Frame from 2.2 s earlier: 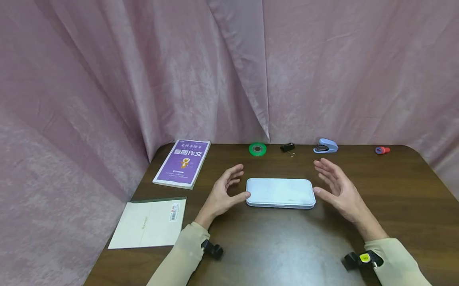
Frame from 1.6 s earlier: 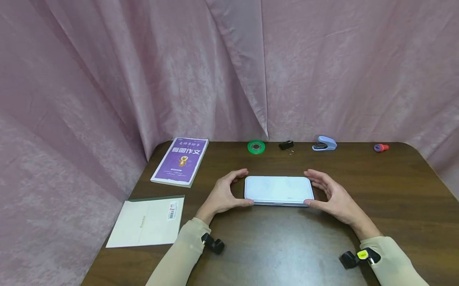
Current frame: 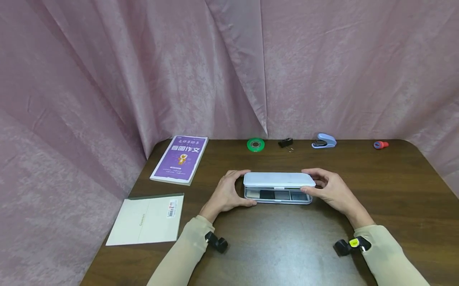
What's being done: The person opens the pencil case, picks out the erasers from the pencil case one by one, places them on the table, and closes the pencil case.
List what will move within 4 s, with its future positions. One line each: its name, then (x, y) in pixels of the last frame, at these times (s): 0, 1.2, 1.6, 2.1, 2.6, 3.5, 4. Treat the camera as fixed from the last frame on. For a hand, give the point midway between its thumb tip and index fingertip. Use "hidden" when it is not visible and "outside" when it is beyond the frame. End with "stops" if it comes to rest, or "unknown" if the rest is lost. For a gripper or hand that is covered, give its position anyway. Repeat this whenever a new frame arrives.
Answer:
light blue pencil case: (279, 188) (279, 181) stops
right hand: (298, 180) (305, 164) (305, 168) (311, 166) (315, 164) (296, 179) (295, 184)

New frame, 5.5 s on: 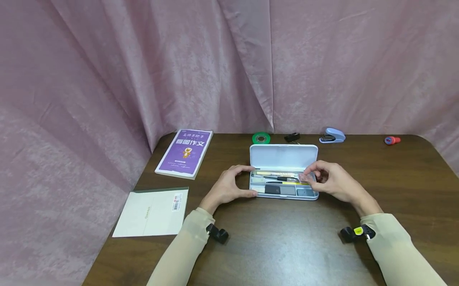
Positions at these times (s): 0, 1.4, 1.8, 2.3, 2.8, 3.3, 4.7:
pink eraser: (306, 177) (373, 170) (378, 175) (380, 180) stops
right hand: (301, 179) (366, 169) (372, 175) (375, 179) (373, 178) (376, 173) (320, 159)

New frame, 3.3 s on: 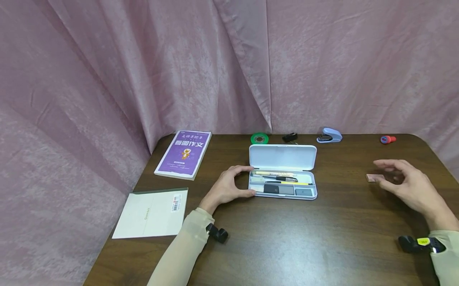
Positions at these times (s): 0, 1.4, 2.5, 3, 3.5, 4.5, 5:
right hand: (372, 171) (318, 158) (261, 169) (256, 178) (255, 179) stops

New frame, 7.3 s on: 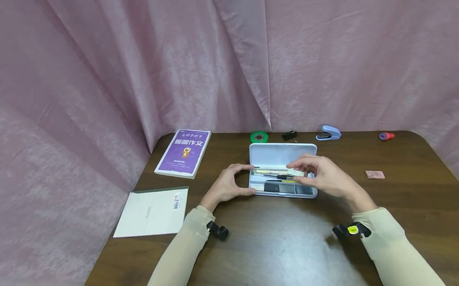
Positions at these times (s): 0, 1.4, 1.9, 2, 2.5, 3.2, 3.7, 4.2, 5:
pale green eraser: (296, 173) (383, 180) (380, 189) stops
right hand: (288, 174) (376, 181) (373, 190) (373, 189) (376, 182) (353, 168) (332, 167) (312, 177) (304, 189)

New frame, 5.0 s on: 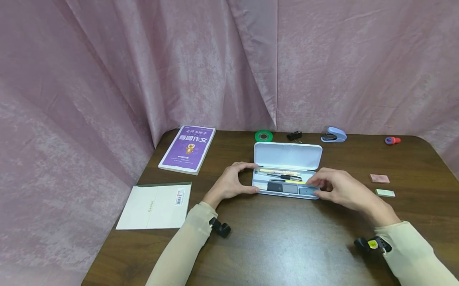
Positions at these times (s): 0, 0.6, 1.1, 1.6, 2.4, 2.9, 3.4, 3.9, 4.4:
blue eraser: (308, 191) (307, 192) (307, 193) (308, 192) (315, 185) (348, 175) (359, 172) (351, 173) (349, 179)
right hand: (308, 189) (306, 191) (306, 193) (305, 192) (313, 185) (349, 177) (356, 171) (348, 173) (346, 180)

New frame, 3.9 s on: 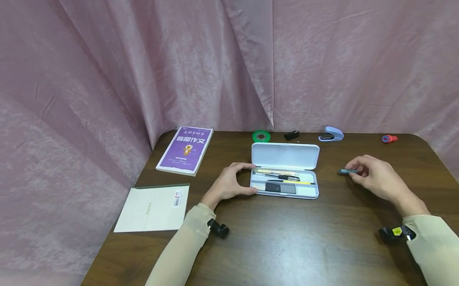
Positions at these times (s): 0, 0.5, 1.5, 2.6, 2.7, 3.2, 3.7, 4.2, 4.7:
right hand: (346, 172) (343, 179) (330, 174) (286, 168) (281, 169) (264, 178) (257, 185) stops

